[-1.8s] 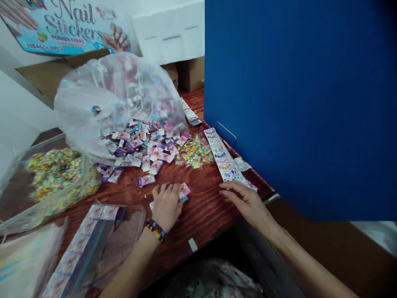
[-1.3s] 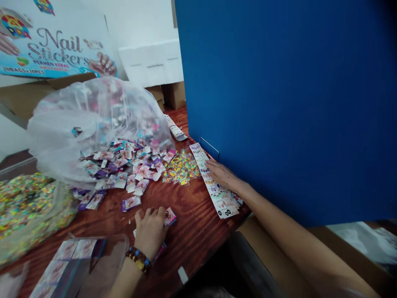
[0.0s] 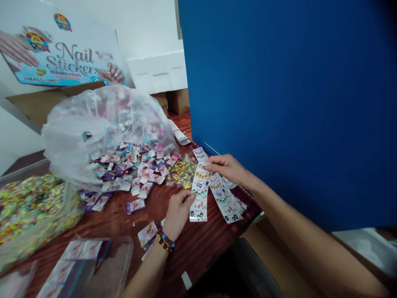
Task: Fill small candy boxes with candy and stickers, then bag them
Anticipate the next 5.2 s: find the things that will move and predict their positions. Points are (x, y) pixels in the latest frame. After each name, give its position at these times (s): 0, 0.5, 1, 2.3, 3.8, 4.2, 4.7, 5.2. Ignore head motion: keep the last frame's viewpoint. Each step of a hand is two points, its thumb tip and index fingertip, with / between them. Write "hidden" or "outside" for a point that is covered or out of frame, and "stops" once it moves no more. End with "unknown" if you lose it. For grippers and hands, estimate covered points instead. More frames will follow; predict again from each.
nail sticker strip: (200, 192) (193, 211) (193, 205) (169, 202) (190, 194) (192, 187) (180, 190) (184, 191)
small wrapped candy: hidden hidden hidden hidden (190, 196) (192, 188) (182, 188) (185, 190)
small purple candy box: hidden hidden hidden hidden hidden (162, 177) (172, 198) (179, 196)
left hand: (198, 193)/(200, 198) (194, 201)/(197, 199) (192, 206)/(193, 206) (166, 201)/(162, 196) (150, 182)/(159, 173) (163, 183)/(164, 174) (174, 201)/(171, 194) (179, 201)/(176, 194)
right hand: (205, 166)/(205, 172) (198, 199)/(192, 194) (194, 192)/(195, 196) (182, 176)/(184, 178) (192, 191)/(195, 193) (193, 185)/(196, 187) (185, 185)/(185, 187) (185, 187)/(186, 190)

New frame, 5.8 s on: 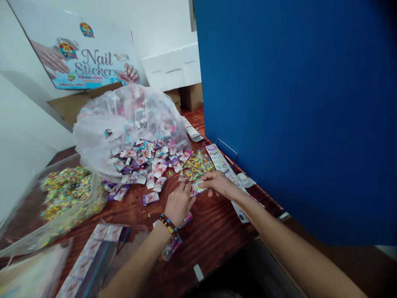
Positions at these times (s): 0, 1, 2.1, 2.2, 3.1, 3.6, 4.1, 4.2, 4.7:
small purple candy box: (194, 191) (194, 189) (195, 194) (196, 196) (201, 213) (203, 215) (203, 214) (205, 219) (184, 212)
left hand: (193, 196)/(192, 187) (196, 194)/(194, 184) (193, 202)/(190, 188) (195, 204)/(192, 190) (199, 217)/(191, 205) (200, 218)/(195, 203) (202, 220)/(201, 206) (204, 224)/(203, 212) (176, 207)/(171, 193)
right hand: (198, 186)/(200, 186) (198, 190)/(193, 188) (201, 198)/(198, 187) (200, 200)/(196, 191) (200, 203)/(197, 202) (204, 207)/(195, 207) (207, 212)/(201, 211) (207, 215)/(204, 216) (189, 217)/(181, 204)

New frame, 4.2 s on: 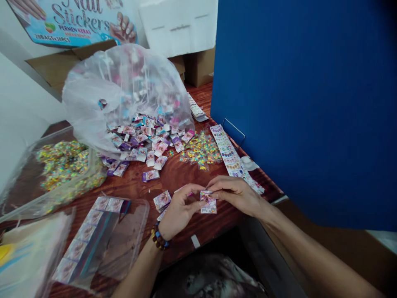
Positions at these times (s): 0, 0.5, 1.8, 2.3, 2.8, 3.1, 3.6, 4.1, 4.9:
small purple candy box: (208, 197) (185, 190) hidden hidden hidden hidden hidden hidden hidden
stack of small candy boxes: (208, 208) (184, 195) (121, 239) (110, 228) (95, 226) stops
stack of small candy boxes: (171, 218) (171, 218) (171, 218) (171, 218) (171, 218) (171, 218) (171, 218) (165, 224) (124, 246)
left hand: (207, 202)/(206, 191) (178, 185)/(172, 171) (92, 258)/(94, 238) (86, 256)/(91, 245) (87, 257)/(92, 247) (87, 257)/(91, 248) (87, 258)/(93, 248) (88, 258)/(92, 249) (84, 261)/(89, 253)
right hand: (210, 194)/(207, 195) (191, 194)/(182, 183) (142, 238)/(136, 223) (125, 231)/(126, 215) (120, 229)/(121, 214) (169, 215)/(173, 209) (170, 230)/(174, 223) (166, 236)/(168, 215) (132, 253)/(130, 235)

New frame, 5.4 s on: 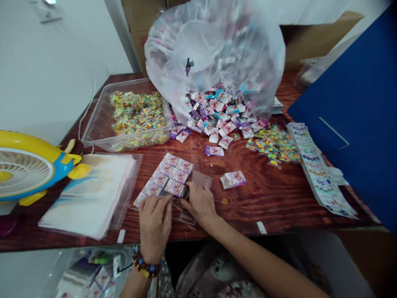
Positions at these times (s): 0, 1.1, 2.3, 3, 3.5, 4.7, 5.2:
stack of small candy boxes: (233, 180) (233, 180) (204, 201) (170, 201) (165, 199) stops
nail sticker strip: hidden hidden hidden hidden hidden (352, 189) (336, 189)
right hand: (183, 198)/(185, 187) (240, 185)/(231, 169) (211, 209)/(203, 191) (179, 210)/(181, 203) (174, 218)/(174, 215) (244, 193)/(236, 189) (318, 160)/(309, 150)

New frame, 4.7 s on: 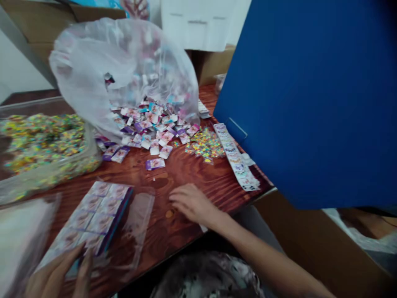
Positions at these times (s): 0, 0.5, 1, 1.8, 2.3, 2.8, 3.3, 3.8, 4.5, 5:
nail sticker strip: (242, 172) (245, 171) (250, 173) (269, 216) (258, 275) (239, 253) (220, 236) (210, 231) (209, 221) (207, 215)
right hand: (176, 202)/(171, 199) (234, 151)/(228, 144) (235, 153)/(229, 149) (248, 168)/(247, 178) (235, 222)/(225, 213) (221, 217)/(221, 222) (207, 216)/(211, 219) (213, 158)/(212, 160) (201, 205)/(202, 208) (198, 203)/(196, 202)

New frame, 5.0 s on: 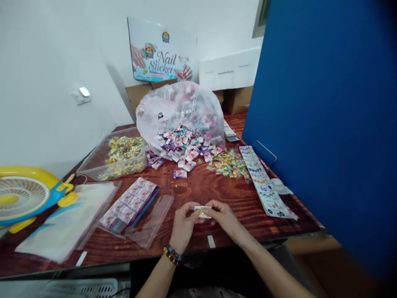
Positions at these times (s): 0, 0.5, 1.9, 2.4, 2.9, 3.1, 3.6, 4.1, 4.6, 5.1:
nail sticker strip: (203, 212) (223, 212) hidden hidden hidden (225, 196) (205, 209) (202, 214) hidden hidden
yellow wrapped candy: (202, 213) (220, 213) hidden hidden hidden (222, 196) (204, 210) (203, 216) hidden hidden
small blue candy box: hidden hidden hidden (198, 134) (202, 163) (205, 190) (195, 213) (195, 218) (201, 218) (204, 224)
left hand: (203, 210)/(202, 207) (182, 178)/(182, 167) (199, 139)/(198, 142) (196, 144)/(201, 141) (200, 167)/(200, 158) (204, 196)/(204, 183) (194, 218)/(198, 204) (196, 224)/(197, 209) (199, 226)/(201, 211) (200, 228)/(202, 213)
right hand: (204, 208)/(204, 210) (225, 209)/(227, 214) unknown

